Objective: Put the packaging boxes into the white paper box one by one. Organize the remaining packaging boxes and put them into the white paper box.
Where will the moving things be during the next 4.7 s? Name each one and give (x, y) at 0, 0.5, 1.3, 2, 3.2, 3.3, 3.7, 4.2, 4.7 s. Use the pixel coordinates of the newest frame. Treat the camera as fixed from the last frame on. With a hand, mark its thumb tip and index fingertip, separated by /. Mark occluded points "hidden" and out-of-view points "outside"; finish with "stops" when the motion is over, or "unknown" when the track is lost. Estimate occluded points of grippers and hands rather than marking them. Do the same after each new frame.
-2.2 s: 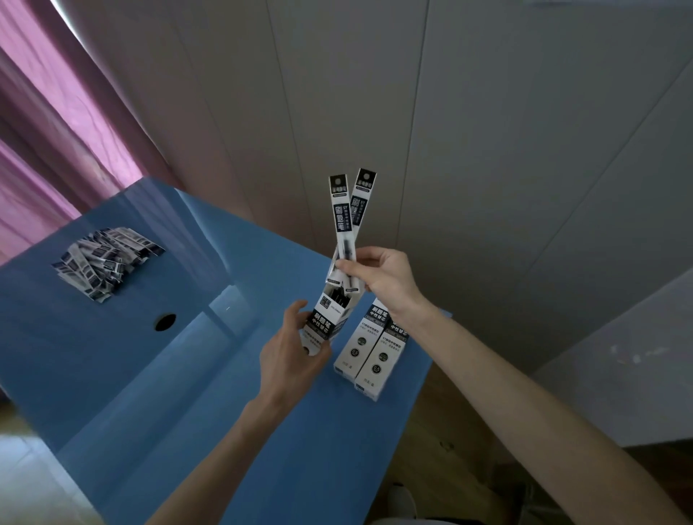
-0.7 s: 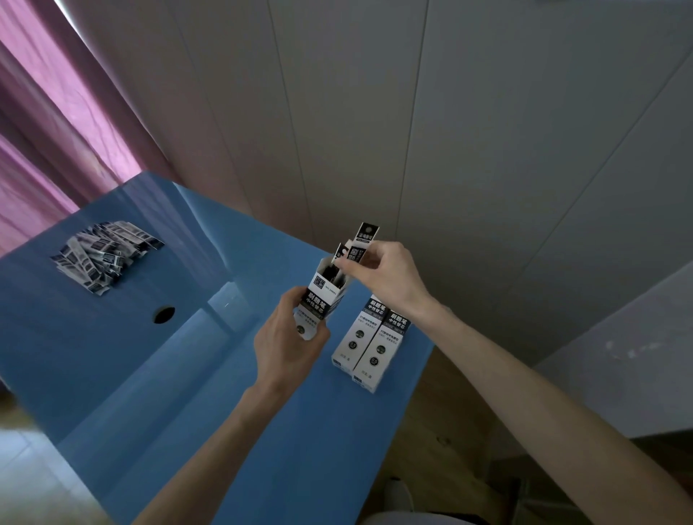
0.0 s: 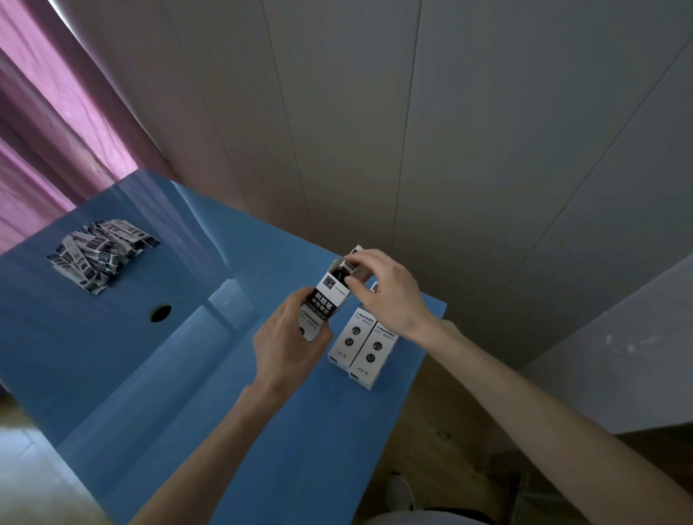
white paper box with black band: (324, 300) (327, 301) (340, 298) (340, 311) stops
left hand: (323, 325)/(312, 294) (325, 326)/(316, 295) (347, 301)/(338, 280) (331, 306)/(313, 291) outside outside outside (42, 275)/(57, 232) (61, 274)/(83, 246)
right hand: (348, 277)/(345, 261) (351, 285)/(346, 273) (376, 272)/(373, 261) (368, 288)/(367, 274) (60, 404)/(88, 355) (65, 391)/(90, 345) (72, 305)/(92, 273) (62, 278)/(95, 233) (87, 288)/(100, 260)

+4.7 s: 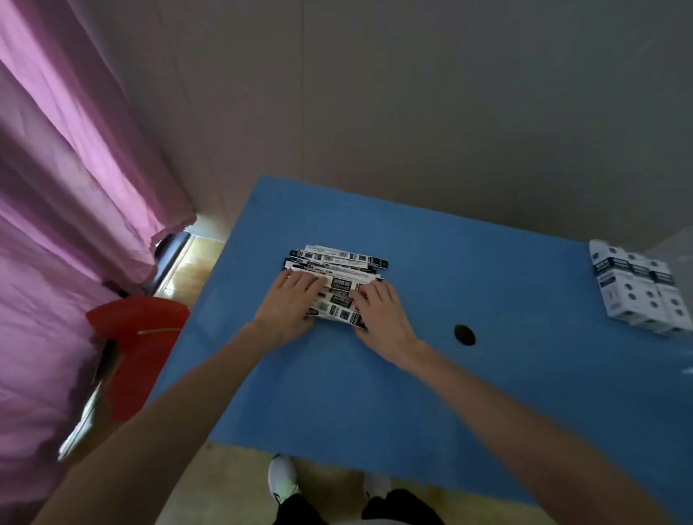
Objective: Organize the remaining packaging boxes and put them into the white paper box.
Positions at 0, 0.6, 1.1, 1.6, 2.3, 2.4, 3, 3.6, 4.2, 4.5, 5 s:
bundle of slim black-and-white refill packets: hidden hidden hidden (333, 313) (335, 294) (340, 289) (435, 330) (658, 434) outside outside outside
left hand: (306, 328)/(315, 287) (300, 330)/(307, 305) (306, 325)/(311, 303) (306, 320)/(310, 302) (309, 304)/(307, 295) (315, 302)/(310, 296) (443, 347)/(424, 355) (675, 457)/(641, 460) outside outside outside
right hand: (357, 334)/(357, 298) (355, 335)/(352, 310) (353, 332)/(355, 312) (355, 327)/(354, 304) (360, 311)/(372, 292) (368, 305)/(376, 292) (479, 333)/(479, 332) outside outside outside outside

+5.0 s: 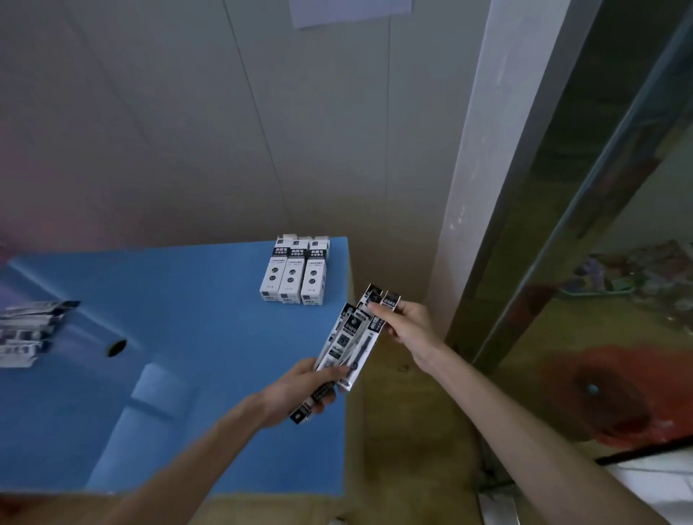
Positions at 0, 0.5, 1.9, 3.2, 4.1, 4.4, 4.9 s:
white paper box with black band: (276, 268) (276, 268) (276, 268) (276, 256) (272, 246) stops
bundle of slim black-and-white refill packets: (344, 346) (323, 328) (264, 332) (279, 359) stops
few slim black-and-white refill packets: hidden hidden (301, 268) (308, 229) (293, 171) stops
left hand: (350, 370)/(342, 381) (331, 340)/(330, 357) (267, 344)/(248, 343) (283, 262)/(274, 262) (279, 258)/(262, 241) stops
right hand: (369, 308)/(373, 318) (347, 276)/(360, 294) (304, 249)/(308, 251) (312, 213)/(316, 220) (299, 148)/(298, 150) (295, 140)/(292, 138) (293, 144)/(289, 141)

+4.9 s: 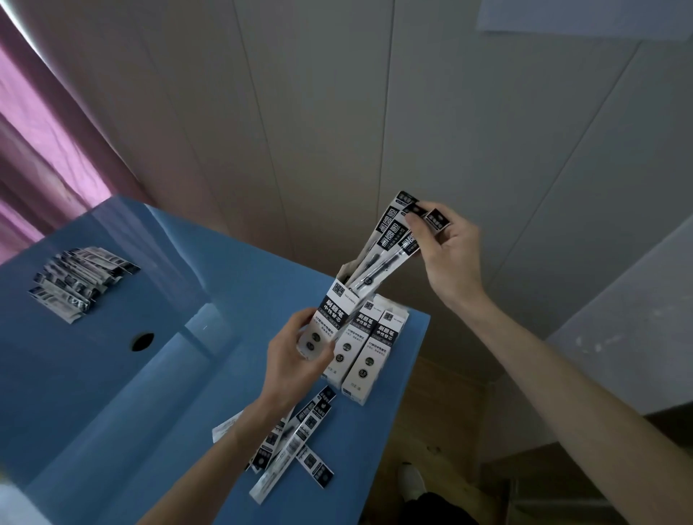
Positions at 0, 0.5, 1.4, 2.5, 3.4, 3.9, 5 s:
white paper box with black band: (329, 318) (330, 313) (321, 305) (326, 323) stops
few slim black-and-white refill packets: (388, 245) (368, 250) hidden hidden hidden hidden hidden
few slim black-and-white refill packets: hidden hidden hidden (263, 422) (253, 383) (272, 374) (310, 355)
left hand: (334, 342)/(324, 314) (334, 335)/(323, 306) (319, 332)/(309, 305) (295, 367)/(270, 340) (243, 400)/(238, 402) (295, 366)/(303, 372) (327, 347)/(334, 350)
right hand: (407, 215)/(403, 206) (374, 243)/(376, 211) (358, 268)/(356, 264) (346, 345)/(341, 329) (336, 378)/(328, 363) (323, 325)/(321, 315) (336, 317)/(335, 302)

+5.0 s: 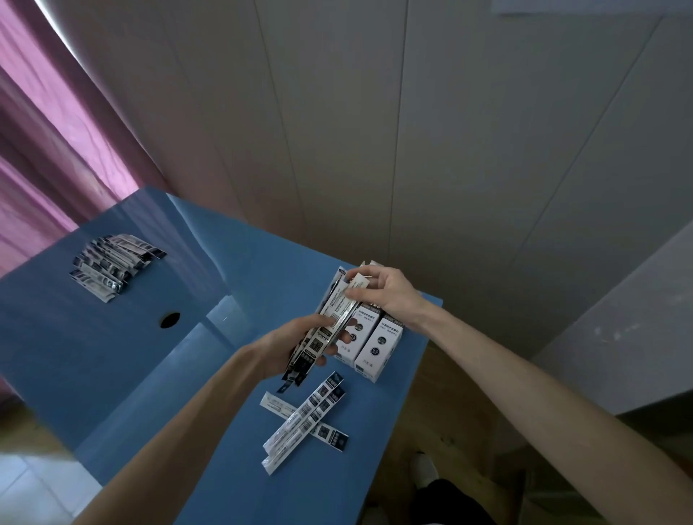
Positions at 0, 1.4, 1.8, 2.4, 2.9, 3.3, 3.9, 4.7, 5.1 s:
white paper box with black band: (358, 329) (358, 329) (358, 329) (358, 329) (358, 329) (358, 329) (358, 329) (371, 311) (366, 300)
few slim black-and-white refill packets: (324, 327) (305, 340) (299, 347) (302, 343) (303, 350) (337, 298) (397, 291) (425, 255) (420, 240)
left hand: (340, 320)/(347, 326) (326, 311)/(341, 336) (307, 314)/(326, 346) (295, 334)/(312, 353) (296, 346)/(303, 357) (284, 356)/(284, 364) (300, 372)/(296, 372) (371, 321)/(354, 309) (362, 317)/(347, 299)
right hand: (349, 293)/(348, 279) (338, 310)/(329, 306) (337, 312)/(336, 316) (351, 308)/(337, 301) (340, 322)/(332, 319) (357, 316)/(357, 323) (397, 313)/(389, 315) (418, 272)/(406, 281) (408, 254)/(408, 275)

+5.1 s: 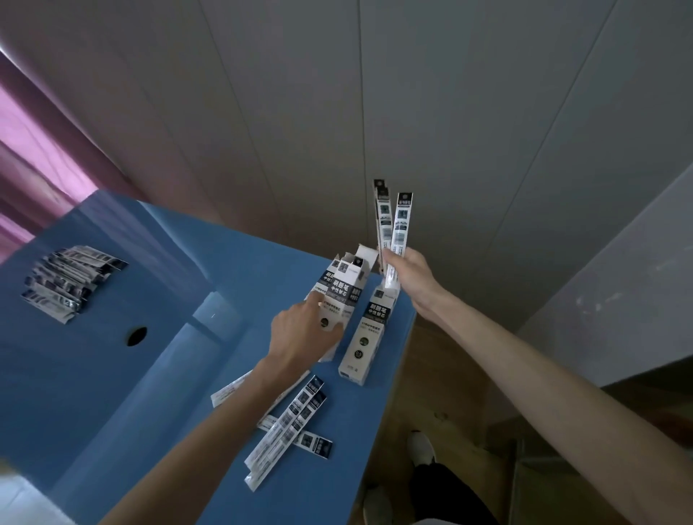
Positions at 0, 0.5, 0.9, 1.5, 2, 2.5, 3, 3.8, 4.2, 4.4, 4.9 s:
white paper box with black band: (341, 299) (326, 293) (319, 291) (298, 281) (298, 280) (342, 293) (337, 321) stops
bundle of slim black-and-white refill packets: (286, 431) (286, 431) (286, 431) (286, 431) (286, 431) (286, 431) (286, 431) (271, 425) (276, 429) (282, 426) (291, 425)
few slim black-and-white refill packets: (391, 232) (369, 186) (355, 189) (310, 201) hidden hidden hidden hidden hidden hidden hidden
left hand: (338, 318)/(321, 300) (324, 319)/(304, 297) (322, 315)/(299, 294) (304, 307)/(279, 289) (302, 308)/(275, 286) (344, 315)/(326, 296) (306, 331)/(306, 321) (243, 425)/(245, 399) (253, 427)/(245, 399) (279, 458)/(259, 398) (272, 438)/(270, 417)
right hand: (380, 247)/(384, 268) (349, 205)/(334, 213) (336, 216)/(343, 235) (294, 239)/(306, 250) (293, 223)/(300, 244) (370, 269)/(370, 256) (364, 324)/(363, 294) (280, 403)/(266, 379) (304, 446)/(282, 388) (314, 447)/(301, 399) (332, 442)/(332, 411)

